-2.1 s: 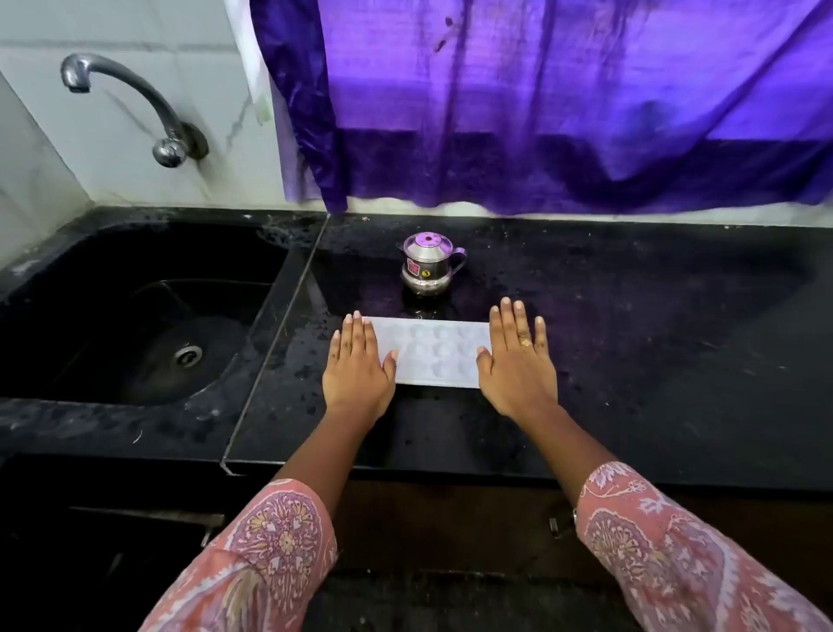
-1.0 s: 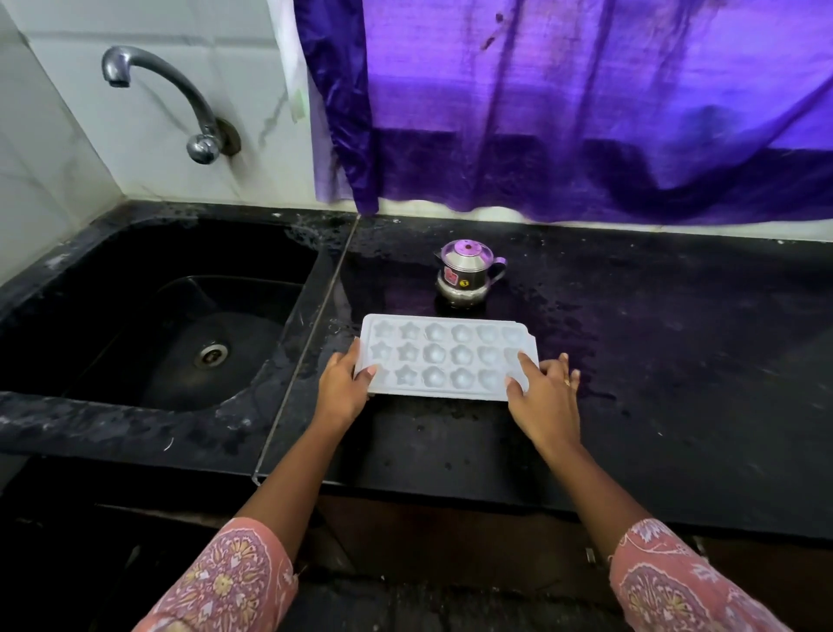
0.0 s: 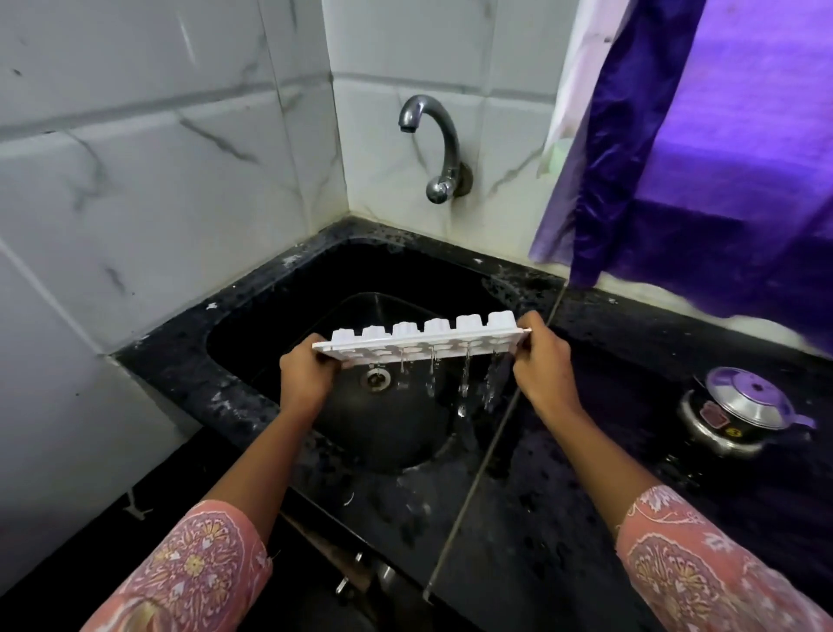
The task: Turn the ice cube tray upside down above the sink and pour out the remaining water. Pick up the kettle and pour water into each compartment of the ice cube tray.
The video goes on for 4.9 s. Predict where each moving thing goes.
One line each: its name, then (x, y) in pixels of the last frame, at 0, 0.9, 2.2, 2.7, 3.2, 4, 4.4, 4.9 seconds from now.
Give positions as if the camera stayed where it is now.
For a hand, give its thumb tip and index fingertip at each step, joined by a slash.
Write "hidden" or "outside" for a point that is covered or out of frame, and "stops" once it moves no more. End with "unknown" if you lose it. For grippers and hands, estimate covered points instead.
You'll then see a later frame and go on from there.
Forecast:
white ice cube tray: (422, 340) (406, 335) (649, 489) (734, 565) (744, 580) stops
left hand: (336, 356)/(335, 356) (328, 352)/(324, 342) (538, 447)/(530, 428) (602, 501)/(589, 480) (607, 510)/(595, 491) (711, 516)/(655, 430) (740, 448)/(692, 372) (739, 410)/(697, 351)
right hand: (523, 352)/(515, 342) (489, 345)/(490, 340) (779, 546)/(781, 508) outside outside outside outside (814, 429)/outside

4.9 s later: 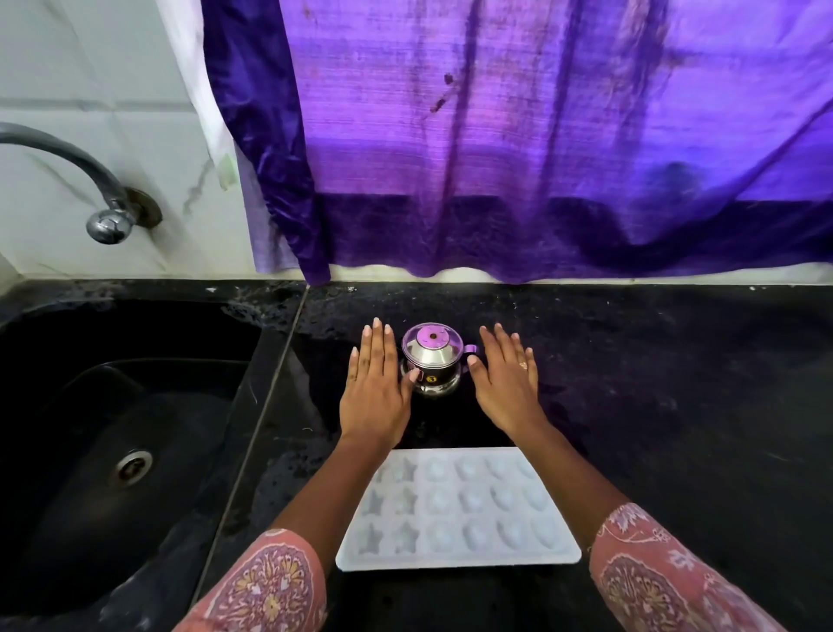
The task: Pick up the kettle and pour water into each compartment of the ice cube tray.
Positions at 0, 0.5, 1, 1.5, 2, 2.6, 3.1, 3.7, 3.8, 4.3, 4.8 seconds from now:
small steel kettle with purple lid: (432, 358) (433, 360) (436, 355) (451, 351) (466, 410) (453, 457) (445, 457) (439, 458) (440, 458) (437, 456) (433, 455)
left hand: (417, 363)/(383, 323) (441, 372)/(397, 338) (436, 362)/(405, 332) (452, 358)/(413, 314) (389, 472)/(346, 391) (394, 591)/(355, 443) (398, 576)/(353, 444) stops
right hand: (473, 354)/(483, 323) (462, 346)/(463, 352) (464, 335)/(474, 350) (479, 315)/(506, 334) (492, 365)/(533, 387) (446, 409)/(501, 420) (428, 409)/(478, 413) (416, 412)/(465, 418) (415, 412)/(464, 418) (409, 413)/(458, 414) (401, 415)/(450, 415)

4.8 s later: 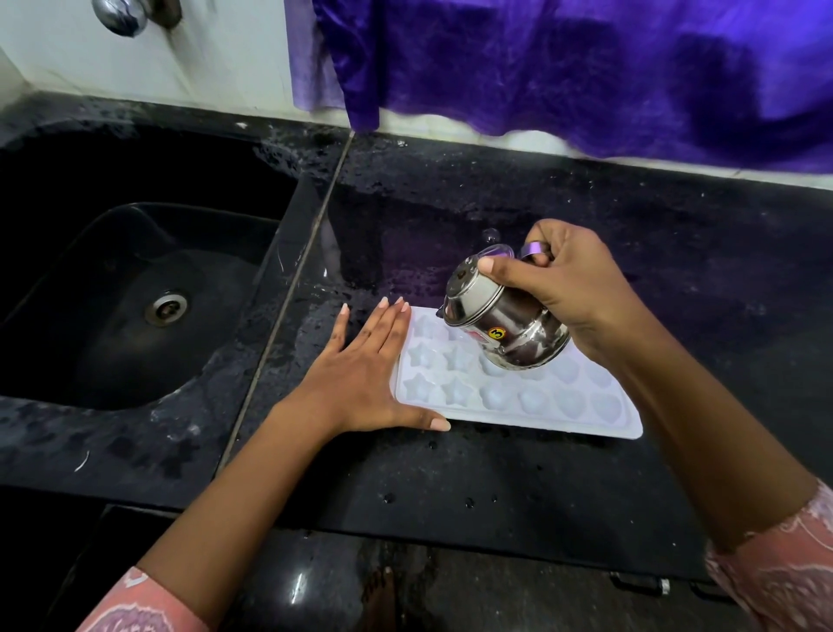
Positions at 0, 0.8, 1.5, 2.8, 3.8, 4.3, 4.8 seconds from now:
small steel kettle with purple lid: (506, 309) (509, 303) (522, 309) (559, 314) (594, 326) (602, 324) (608, 322)
right hand: (479, 255)/(542, 259) (479, 253)/(544, 253) (512, 247)/(575, 257) (542, 251)/(608, 262) (582, 261)/(650, 276) (588, 258)/(658, 272) (594, 254)/(665, 267)

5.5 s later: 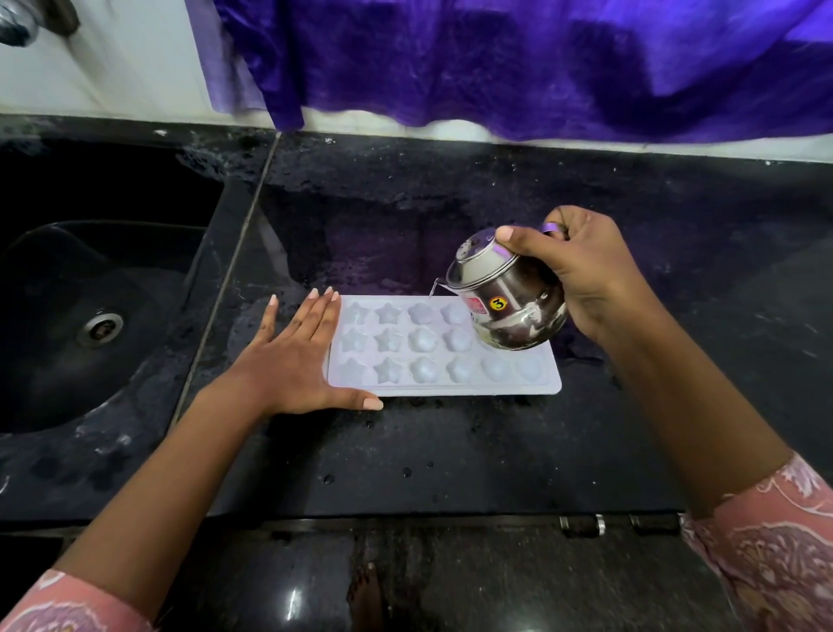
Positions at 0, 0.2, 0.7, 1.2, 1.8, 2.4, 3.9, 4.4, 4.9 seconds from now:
small steel kettle with purple lid: (508, 289) (514, 288) (536, 296) (540, 297) (546, 294) (556, 288) (586, 296) (584, 296) (604, 300)
right hand: (497, 227)/(560, 237) (508, 224)/(572, 237) (524, 235)/(583, 245) (525, 235)/(586, 241) (532, 231)/(594, 240) (555, 218)/(623, 235) (569, 230)/(632, 239) (575, 229)/(642, 242) (601, 230)/(668, 248)

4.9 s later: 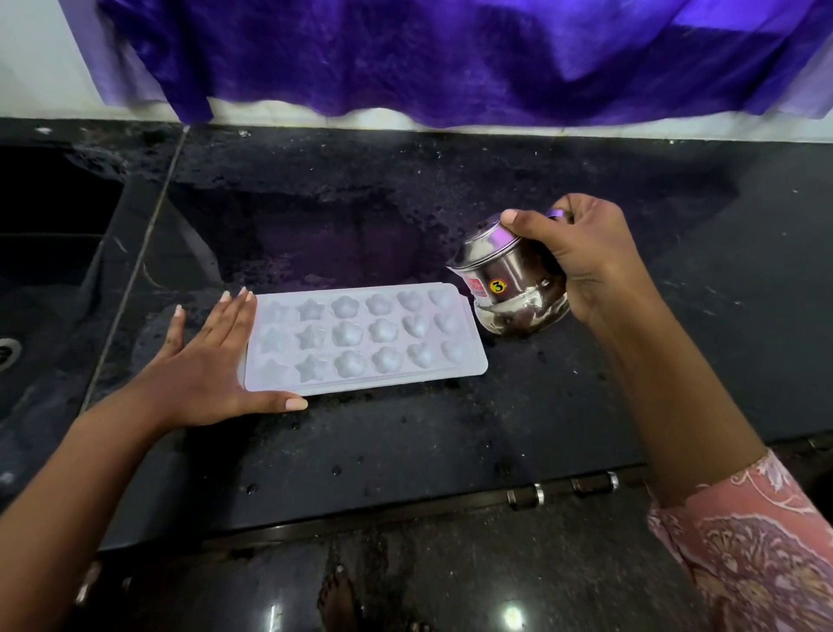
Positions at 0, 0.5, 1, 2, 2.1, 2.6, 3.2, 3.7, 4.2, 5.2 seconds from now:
small steel kettle with purple lid: (512, 276) (514, 287) (518, 287) (523, 284) (525, 287) (533, 314) (527, 322) (530, 317) (529, 316) (521, 310)
right hand: (502, 208)/(563, 220) (504, 218)/(564, 230) (506, 217)/(562, 229) (517, 214)/(579, 229) (523, 216)/(585, 232) (519, 241)/(582, 254) (511, 250)/(569, 263) (514, 245)/(574, 256) (517, 240)/(577, 255) (516, 237)/(580, 250)

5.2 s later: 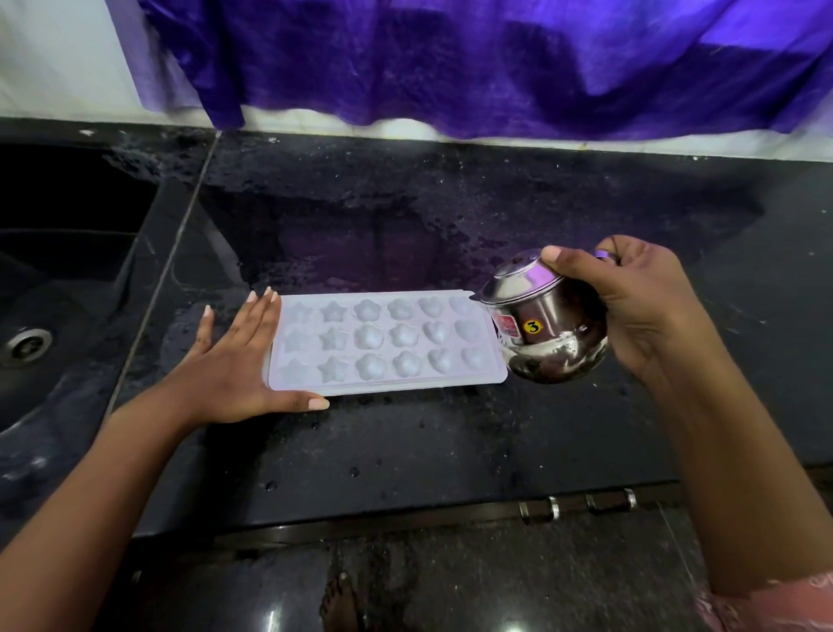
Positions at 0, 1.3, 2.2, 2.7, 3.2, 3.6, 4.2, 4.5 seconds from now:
small steel kettle with purple lid: (545, 319) (524, 317) (523, 312) (524, 312) (517, 310) (496, 314) (483, 313) (483, 311)
right hand: (542, 247)/(608, 262) (507, 245)/(570, 256) (504, 240)/(567, 251) (505, 242)/(567, 251) (507, 243)/(573, 252) (480, 250)/(543, 256) (461, 251)/(520, 256) (461, 247)/(522, 250)

